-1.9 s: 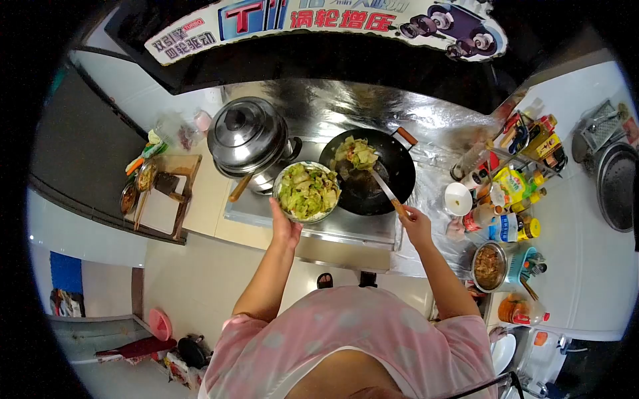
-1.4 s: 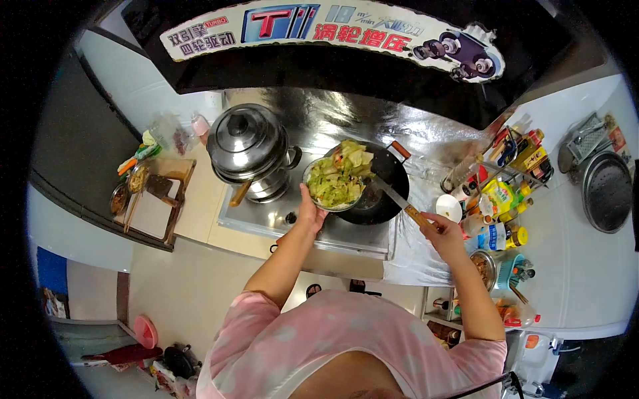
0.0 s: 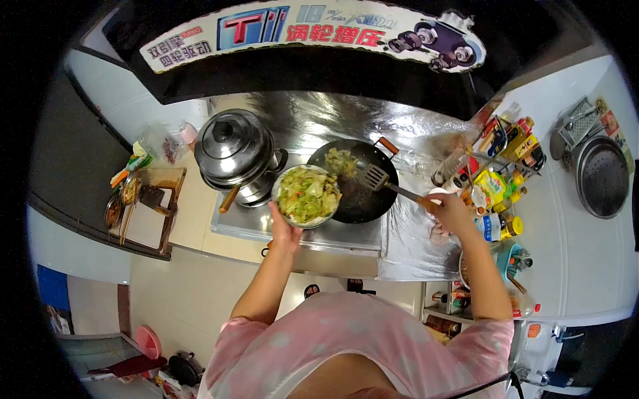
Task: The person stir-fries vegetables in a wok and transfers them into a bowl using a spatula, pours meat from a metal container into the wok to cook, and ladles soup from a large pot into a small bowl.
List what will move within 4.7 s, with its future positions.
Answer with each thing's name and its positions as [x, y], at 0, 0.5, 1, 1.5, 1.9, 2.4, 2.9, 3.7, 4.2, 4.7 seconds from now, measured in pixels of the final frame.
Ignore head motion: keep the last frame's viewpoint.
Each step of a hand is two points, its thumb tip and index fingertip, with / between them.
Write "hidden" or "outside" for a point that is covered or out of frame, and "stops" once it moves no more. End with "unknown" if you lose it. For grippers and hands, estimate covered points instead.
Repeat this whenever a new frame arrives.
glass bowl of stir-fried cabbage: [307, 197] [283, 216] [290, 212] [294, 215] [303, 212] [322, 193] [336, 179] [333, 178] [331, 178] [323, 183]
slotted metal spatula with wooden handle: [398, 190] [368, 171] [384, 199] [360, 194] [367, 192] [395, 181] [399, 196] [384, 178] [383, 184] [397, 187]
left hand: [272, 201]/[292, 196] [248, 227]/[267, 217] [255, 221]/[274, 213] [261, 222]/[278, 217] [270, 216]/[285, 214] [289, 193]/[304, 198] [301, 179]/[314, 185] [298, 174]/[312, 187] [296, 173]/[313, 184] [288, 182]/[305, 189]
right hand: [428, 208]/[428, 201] [393, 186]/[383, 178] [414, 210]/[412, 204] [379, 216]/[379, 207] [387, 220]/[387, 210] [429, 215]/[426, 202] [435, 231]/[432, 214] [432, 221]/[424, 207] [439, 226]/[426, 208] [421, 225]/[425, 214]

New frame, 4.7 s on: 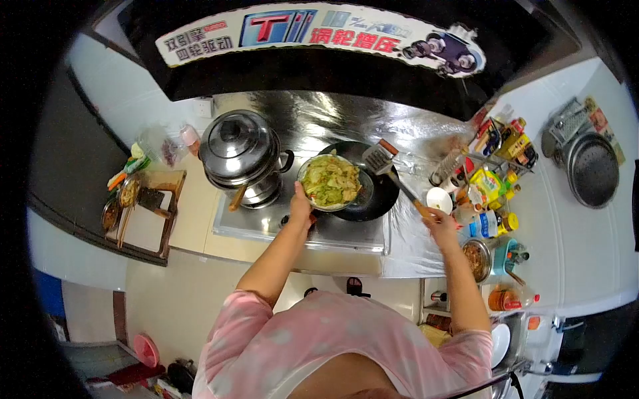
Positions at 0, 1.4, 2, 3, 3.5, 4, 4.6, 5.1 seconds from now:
glass bowl of stir-fried cabbage: [329, 183] [445, 259] [412, 237] stops
slotted metal spatula with wooden handle: [400, 186] [380, 209] [380, 209] [374, 194] [363, 203] [364, 205] [383, 203] [366, 189]
left hand: [297, 181]/[312, 188] [415, 250]/[419, 257] [364, 262]/[375, 267] [301, 238]/[291, 232] stops
right hand: [425, 220]/[427, 210] [460, 267]/[457, 262] [420, 248]/[416, 246] [378, 225]/[382, 207] [384, 229]/[377, 215] [385, 227]/[381, 213] [418, 215]/[403, 206] [387, 210]/[379, 197]

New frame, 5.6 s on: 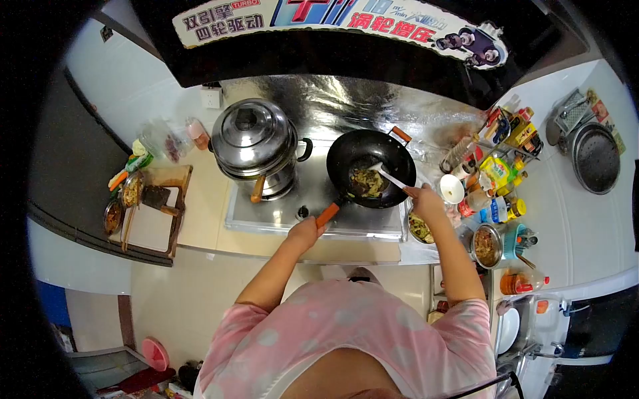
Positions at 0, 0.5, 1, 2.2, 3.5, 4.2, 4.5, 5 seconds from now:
slotted metal spatula with wooden handle: [393, 180] [398, 196] [401, 188] [446, 201] [475, 225] [473, 239] [468, 230] [473, 234]
black wok with orange handles: [370, 169] [371, 169] [372, 168] [420, 169] [442, 190] [440, 188] [443, 189] [447, 188]
left hand: [325, 228]/[314, 227] [328, 226]/[313, 226] [335, 211]/[337, 222] [402, 242]/[393, 243] [418, 264]/[411, 261] [415, 259]/[408, 257] stops
right hand: [416, 199]/[407, 187] [434, 214]/[421, 207] [430, 224]/[424, 206] [463, 231]/[462, 216] [489, 250]/[488, 237] [486, 263]/[485, 251] [479, 254]/[479, 242] [487, 253]/[486, 242]

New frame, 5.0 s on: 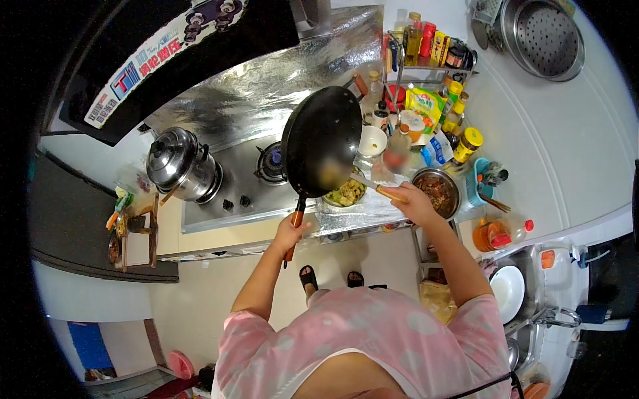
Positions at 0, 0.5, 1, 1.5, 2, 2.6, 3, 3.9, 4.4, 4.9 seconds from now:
slotted metal spatula with wooden handle: [366, 183] [377, 177] [377, 182] [378, 174] [385, 180] [305, 163] [292, 165] [276, 170] stops
black wok with orange handles: [321, 141] [320, 141] [320, 137] [319, 138] [305, 136] [269, 147] stops
left hand: [311, 224]/[302, 222] [310, 223]/[302, 222] [310, 219]/[301, 220] [305, 219]/[297, 220] [296, 217]/[290, 216] [246, 210]/[245, 208] [235, 202]/[233, 203] [230, 197]/[225, 185] [249, 193]/[249, 186] [313, 196]/[315, 192]
right hand: [395, 203]/[385, 188] [402, 200]/[392, 186] [404, 199]/[394, 187] [414, 193]/[401, 184] [413, 202]/[404, 189] [325, 206]/[329, 191] [303, 210]/[309, 197] [279, 200]/[281, 186] [332, 198]/[339, 194] [436, 215]/[431, 217]

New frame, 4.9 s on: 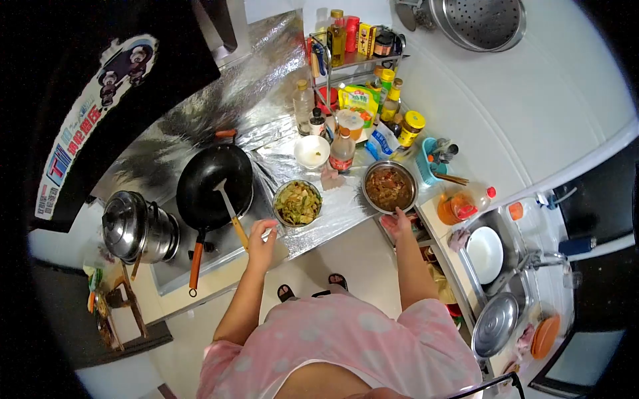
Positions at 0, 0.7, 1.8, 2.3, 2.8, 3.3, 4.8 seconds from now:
stainless steel bowl: [389, 188] [337, 188] [190, 171] [219, 156] [235, 156] stops
brown cooked meat pieces: [388, 188] [340, 188] [212, 185] [223, 183] stops
left hand: [274, 229]/[275, 225] [252, 227]/[252, 222] [178, 244]/[177, 239] [206, 255]/[204, 244] stops
right hand: [397, 206]/[392, 209] [357, 211]/[352, 211] [205, 172]/[194, 156] [221, 181]/[226, 171] [239, 181]/[241, 177] [240, 179]/[243, 174] [240, 181]/[246, 175]

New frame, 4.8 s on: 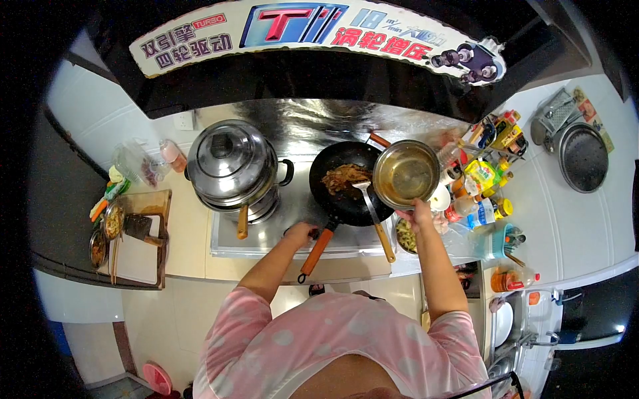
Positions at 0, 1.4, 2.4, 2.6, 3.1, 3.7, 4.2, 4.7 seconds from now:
slotted metal spatula with wooden handle: [374, 216] [376, 208] [385, 199] [379, 200] [391, 207] [393, 200] [378, 211] [379, 227]
stainless steel bowl: [405, 175] [347, 160] [351, 154] [359, 153] [364, 151] [363, 155] [321, 161] [338, 172]
brown cooked meat pieces: [345, 179] [345, 179] [345, 179] [345, 179] [349, 183] [349, 187] [358, 185] [372, 189]
left hand: [310, 237]/[316, 229] [319, 181]/[312, 157] [326, 176]/[315, 152] [330, 176]/[322, 148] [335, 175]/[332, 144] [334, 180]/[326, 151] [316, 191]/[311, 183] [334, 202]/[338, 196]
right hand: [412, 199]/[412, 195] [391, 241]/[392, 225] [414, 234]/[411, 221] [415, 233]/[412, 220] [422, 237]/[418, 225] [414, 234]/[414, 222] [404, 240]/[397, 228] [410, 238]/[406, 235]

